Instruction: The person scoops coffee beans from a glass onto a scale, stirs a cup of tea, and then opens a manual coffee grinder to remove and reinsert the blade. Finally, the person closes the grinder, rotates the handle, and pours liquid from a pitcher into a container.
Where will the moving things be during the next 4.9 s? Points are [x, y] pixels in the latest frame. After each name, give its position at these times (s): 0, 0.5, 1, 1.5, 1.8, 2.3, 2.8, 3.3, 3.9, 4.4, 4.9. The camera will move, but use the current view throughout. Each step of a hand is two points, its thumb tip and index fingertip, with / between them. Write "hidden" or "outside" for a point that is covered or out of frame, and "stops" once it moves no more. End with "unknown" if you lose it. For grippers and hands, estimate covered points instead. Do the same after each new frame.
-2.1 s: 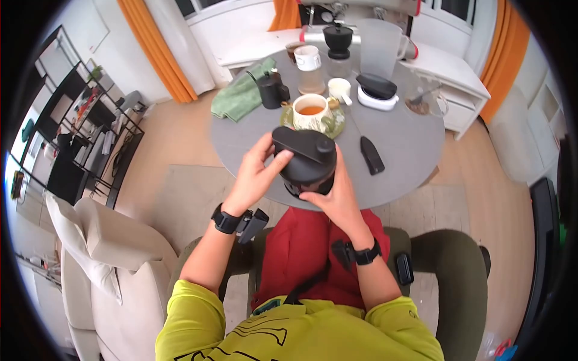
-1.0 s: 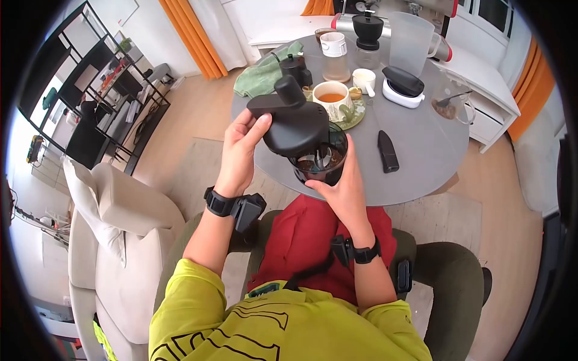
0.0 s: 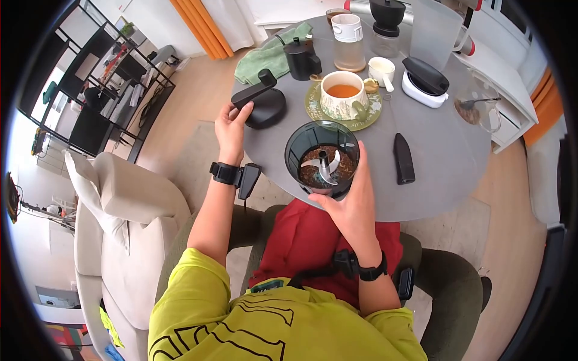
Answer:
grinder blade with black shaft: [323, 166] [324, 165] [325, 165] [325, 163] [325, 160] [327, 163] [326, 164] [326, 165] [312, 144] [253, 115] [287, 130]
left hand: [250, 105]/[245, 100] [262, 109]/[244, 96] [312, 158]/[326, 144] [319, 160]/[325, 141] [319, 162]/[327, 143] [321, 166]/[327, 152] [320, 171]/[330, 146] [319, 166]/[329, 152] [298, 144]/[301, 131] [243, 116]/[240, 106] [277, 127]/[278, 117]

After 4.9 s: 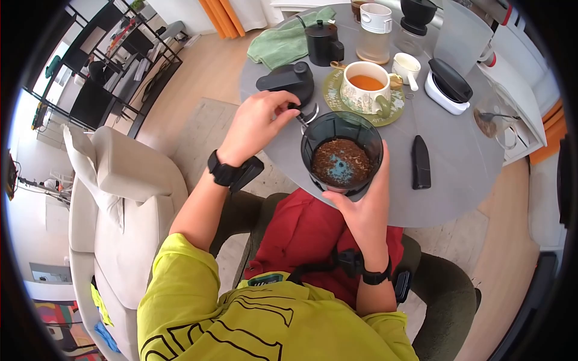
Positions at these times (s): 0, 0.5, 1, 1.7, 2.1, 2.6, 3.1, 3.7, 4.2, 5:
smoky transparent grinder bowl: [341, 154] [343, 154] [342, 156] [356, 182] [339, 197] [322, 209] [335, 201] [354, 193] [373, 174] [377, 170]
grinder blade with black shaft: [303, 117] [312, 109] stops
left hand: [293, 113]/[295, 103] [277, 125]/[283, 88] [284, 184]/[298, 139] [259, 176]/[284, 137] [260, 181]/[291, 145] [250, 161]/[278, 131] [257, 167]/[284, 141] [243, 143]/[261, 127] [171, 102]/[181, 97] [165, 158]/[189, 159]
right hand: [323, 192]/[383, 143] [322, 191]/[382, 142] [316, 196]/[378, 140] [317, 227]/[405, 175] [304, 238]/[387, 180] [297, 247]/[373, 179] [307, 235]/[378, 178] [314, 230]/[400, 180] [339, 209]/[426, 169] [349, 201]/[419, 160]

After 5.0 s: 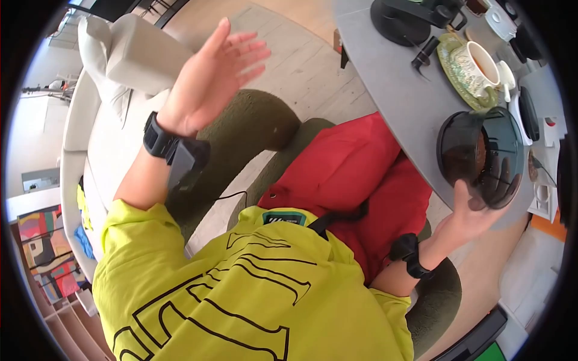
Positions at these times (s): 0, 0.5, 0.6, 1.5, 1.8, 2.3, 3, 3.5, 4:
smoky transparent grinder bowl: [480, 156] [462, 130] [462, 130] [462, 130] [462, 130] [465, 134] [465, 146] [468, 128] [459, 118]
left hand: [228, 26]/[258, 39] [172, 42]/[226, 44] [155, 54]/[214, 49] [370, 106]/[375, 64] outside/[347, 14] outside/[330, 10] [329, 14]/[336, 24] [336, 17]/[342, 26] [366, 32]/[370, 25]
right hand: [458, 173]/[515, 171] [467, 177]/[509, 168] [480, 211]/[515, 177] [424, 115]/[384, 73] [491, 184]/[473, 130] [445, 155]/[505, 146] [428, 178]/[507, 157] [448, 147]/[508, 143] [452, 149]/[507, 143]

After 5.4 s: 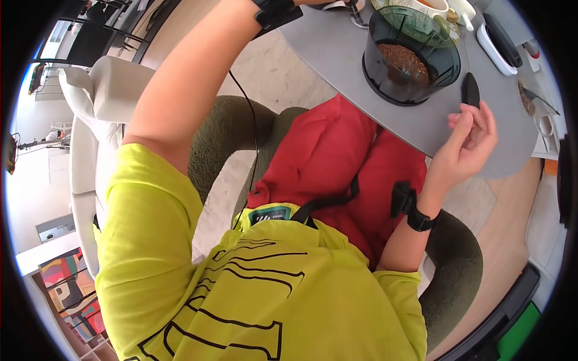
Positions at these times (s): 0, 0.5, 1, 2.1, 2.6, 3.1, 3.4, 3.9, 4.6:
grinder blade with black shaft: hidden hidden hidden hidden [405, 93] [408, 58] stops

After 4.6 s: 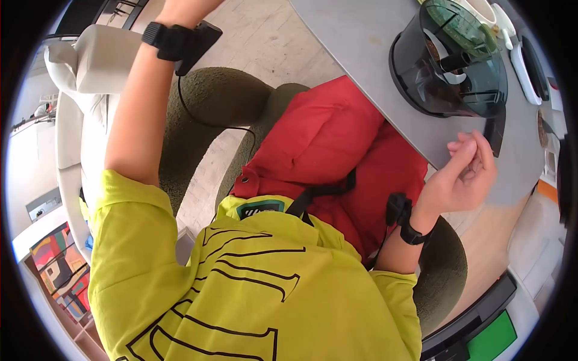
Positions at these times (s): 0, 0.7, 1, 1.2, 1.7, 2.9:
black grinder lid with crank handle: outside outside outside outside hidden [520, 93]
smoky transparent grinder bowl: [448, 60] [448, 60] [448, 60] [448, 60] [448, 60] [455, 112]
right hand: [470, 142]/[476, 132] [474, 144]/[477, 134] [476, 142]/[480, 134] [478, 144]/[480, 137] [482, 150]/[487, 142] [496, 141]/[540, 123]

